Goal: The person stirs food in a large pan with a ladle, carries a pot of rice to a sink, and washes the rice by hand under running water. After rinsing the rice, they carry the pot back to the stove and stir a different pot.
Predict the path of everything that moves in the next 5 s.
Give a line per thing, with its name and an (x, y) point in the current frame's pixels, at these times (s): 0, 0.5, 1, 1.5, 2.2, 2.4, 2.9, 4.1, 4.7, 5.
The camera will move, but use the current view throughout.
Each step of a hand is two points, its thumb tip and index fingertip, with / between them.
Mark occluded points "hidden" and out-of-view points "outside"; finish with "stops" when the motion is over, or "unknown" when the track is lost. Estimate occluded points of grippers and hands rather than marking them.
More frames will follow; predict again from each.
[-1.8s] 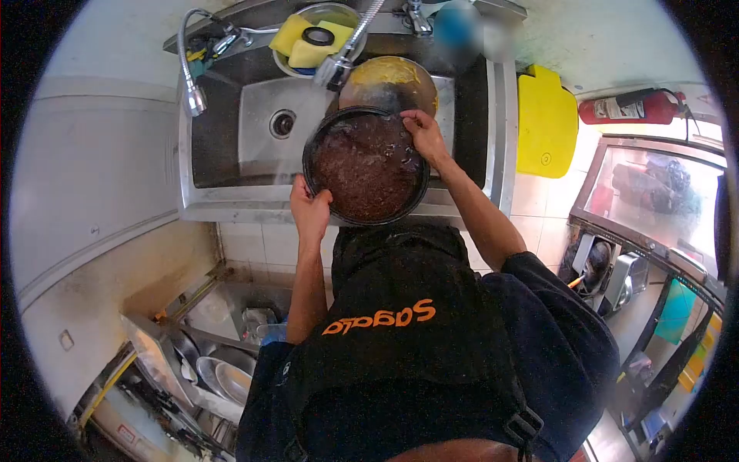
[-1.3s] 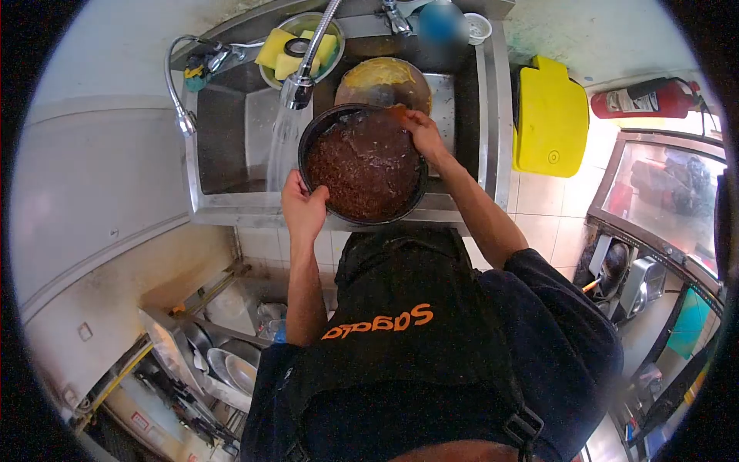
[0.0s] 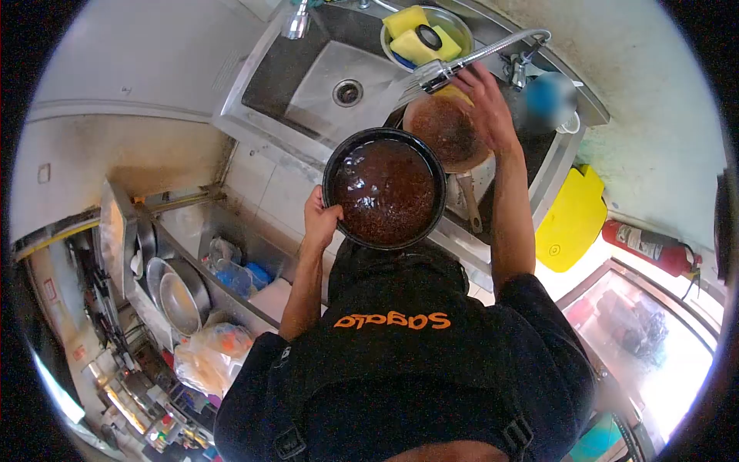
black pot of red rice: (383, 188) (385, 189) (392, 187) (394, 188) (389, 190) (387, 188) (365, 148) (358, 129) (362, 132) (353, 139)
chrome gooseneck faucet: (487, 51) (511, 63) (484, 56) stops
left hand: (341, 209)/(335, 200) (341, 211)/(336, 203) (349, 202)/(342, 197) (354, 203)/(347, 197) (351, 206)/(340, 203) (350, 205)/(338, 202) (317, 165)/(315, 148) (317, 136)/(314, 134) (320, 142)/(319, 133) (316, 136)/(314, 122)
right hand: (465, 90)/(467, 73) (483, 102)/(491, 94) (447, 153)/(433, 146) (453, 155)/(439, 150) (450, 154)/(433, 151) (448, 153)/(431, 151) (433, 117)/(425, 115) (364, 117)/(385, 105) (375, 140)/(383, 125) (347, 122)/(343, 106)

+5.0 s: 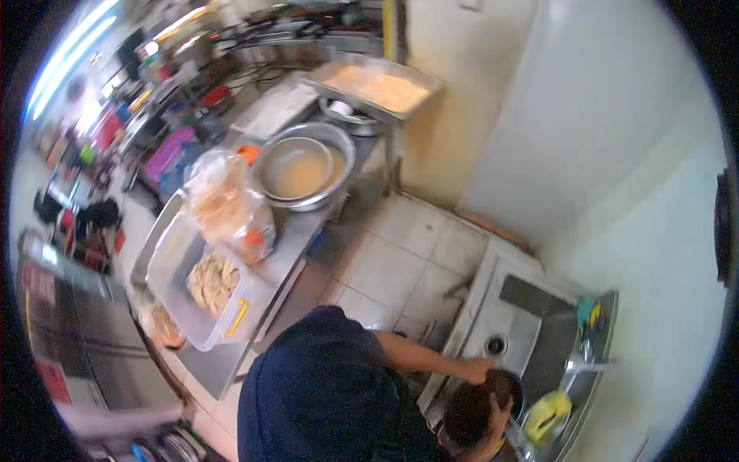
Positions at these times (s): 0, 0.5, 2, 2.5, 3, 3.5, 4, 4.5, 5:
right hand: (491, 396)/(501, 386) (478, 385)/(486, 377) (476, 385)/(486, 378) (467, 393)/(478, 386) (477, 384)/(490, 378) (479, 393)/(489, 389) (481, 389)/(492, 393) (477, 408)/(489, 409) (460, 407)/(473, 405)

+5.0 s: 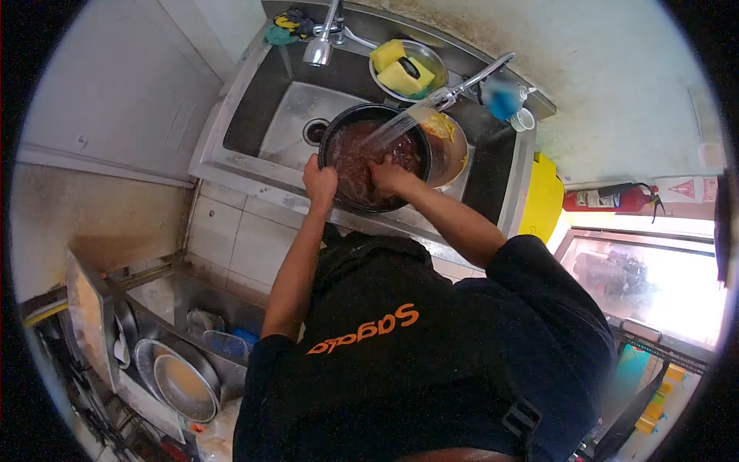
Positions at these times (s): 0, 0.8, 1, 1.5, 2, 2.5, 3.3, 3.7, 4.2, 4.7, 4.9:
right hand: (376, 183)/(375, 166) (366, 161)/(361, 150) (363, 159)/(370, 135) (364, 153)/(367, 147) (344, 145)/(351, 144) (381, 174)/(378, 162) (373, 153)/(376, 145) (402, 150)/(408, 142) (453, 120)/(447, 121) (483, 93)/(481, 96) (488, 100)/(473, 98)

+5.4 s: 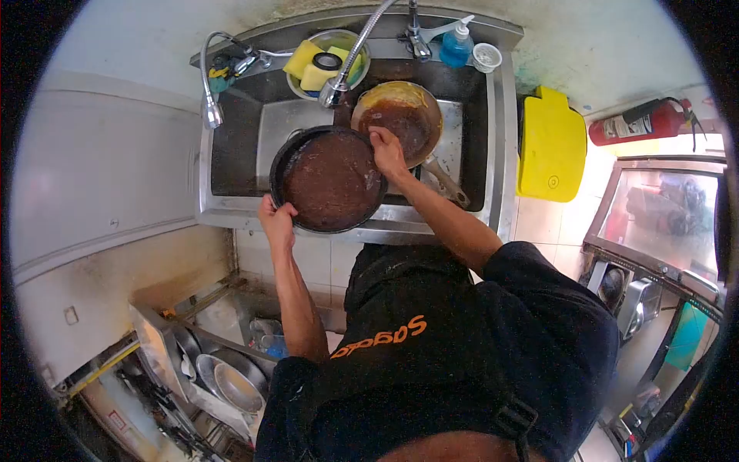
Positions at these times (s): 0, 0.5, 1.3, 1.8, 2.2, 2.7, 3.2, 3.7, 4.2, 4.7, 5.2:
black pot of red rice: (329, 179) (343, 190) (340, 191) (342, 192) (342, 190) (344, 190) (333, 194) (310, 175) (305, 168) stops
chrome gooseneck faucet: (365, 32) (365, 32) (365, 32) (365, 32) (365, 32) (365, 32) (365, 32) (365, 32) (384, 38) (369, 39) (369, 39)
left hand: (291, 207)/(282, 205) (310, 217)/(299, 216) (311, 220)/(301, 219) (314, 220)/(303, 219) (316, 219)/(305, 218) (318, 218)/(308, 217) (298, 224)/(291, 220) (278, 204)/(271, 198) (273, 196)/(268, 195) stops
right hand: (373, 134)/(371, 131) (387, 149)/(384, 144) (386, 151)/(383, 148) (388, 152)/(383, 148) (386, 150)/(380, 152) (386, 146)/(378, 150) (376, 150)/(371, 157) (380, 98)/(380, 100) (412, 44)/(424, 43) (310, 167)/(318, 153) (279, 177)/(285, 160)

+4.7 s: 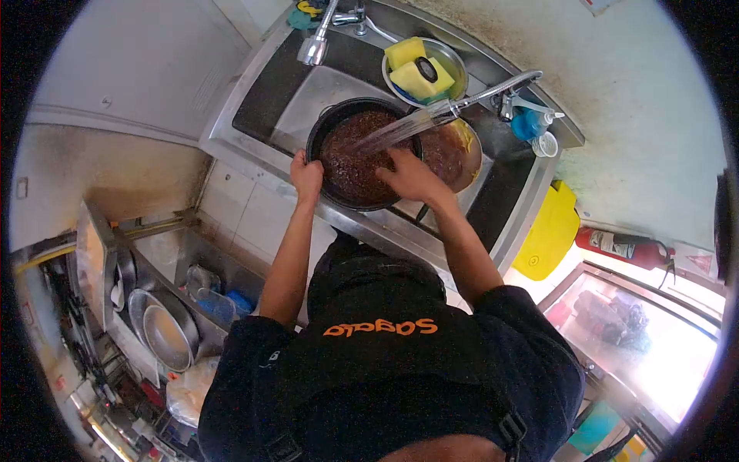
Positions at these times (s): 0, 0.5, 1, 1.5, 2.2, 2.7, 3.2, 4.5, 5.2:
right hand: (385, 162)/(393, 152) (335, 150)/(342, 136) (347, 139)/(357, 133) (340, 145)/(351, 137) (339, 154)/(349, 129) (366, 146)/(378, 136) (359, 163)/(363, 144) (365, 147)/(372, 134) (345, 138)/(344, 132)

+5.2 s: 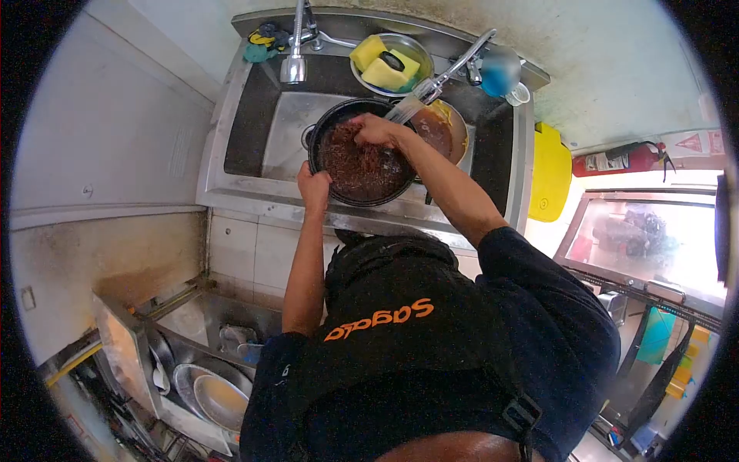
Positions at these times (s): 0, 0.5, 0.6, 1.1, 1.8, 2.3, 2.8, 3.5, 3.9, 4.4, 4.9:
black pot of red rice: (361, 152) (363, 153) (363, 152) (364, 152) (364, 152) (363, 153) (363, 152) (363, 153) (364, 151) (373, 169) (370, 187)
left hand: (325, 175)/(324, 169) (325, 174)/(321, 170) (325, 174)/(321, 168) (324, 173)/(322, 169) (327, 175)/(323, 171) (325, 176)/(320, 174) (326, 175)/(320, 169) (325, 176)/(321, 172) (327, 176)/(325, 168) (331, 189)/(328, 181) (335, 211)/(329, 203)
right hand: (345, 144)/(340, 141) (349, 172)/(350, 166) (354, 169)/(350, 160) (367, 147)/(363, 136) (385, 115)/(368, 114) (371, 113)/(362, 112) (369, 149)/(364, 144) (464, 75)/(483, 72) (464, 85)/(451, 91) (425, 130)/(410, 125) (420, 144)/(400, 143)

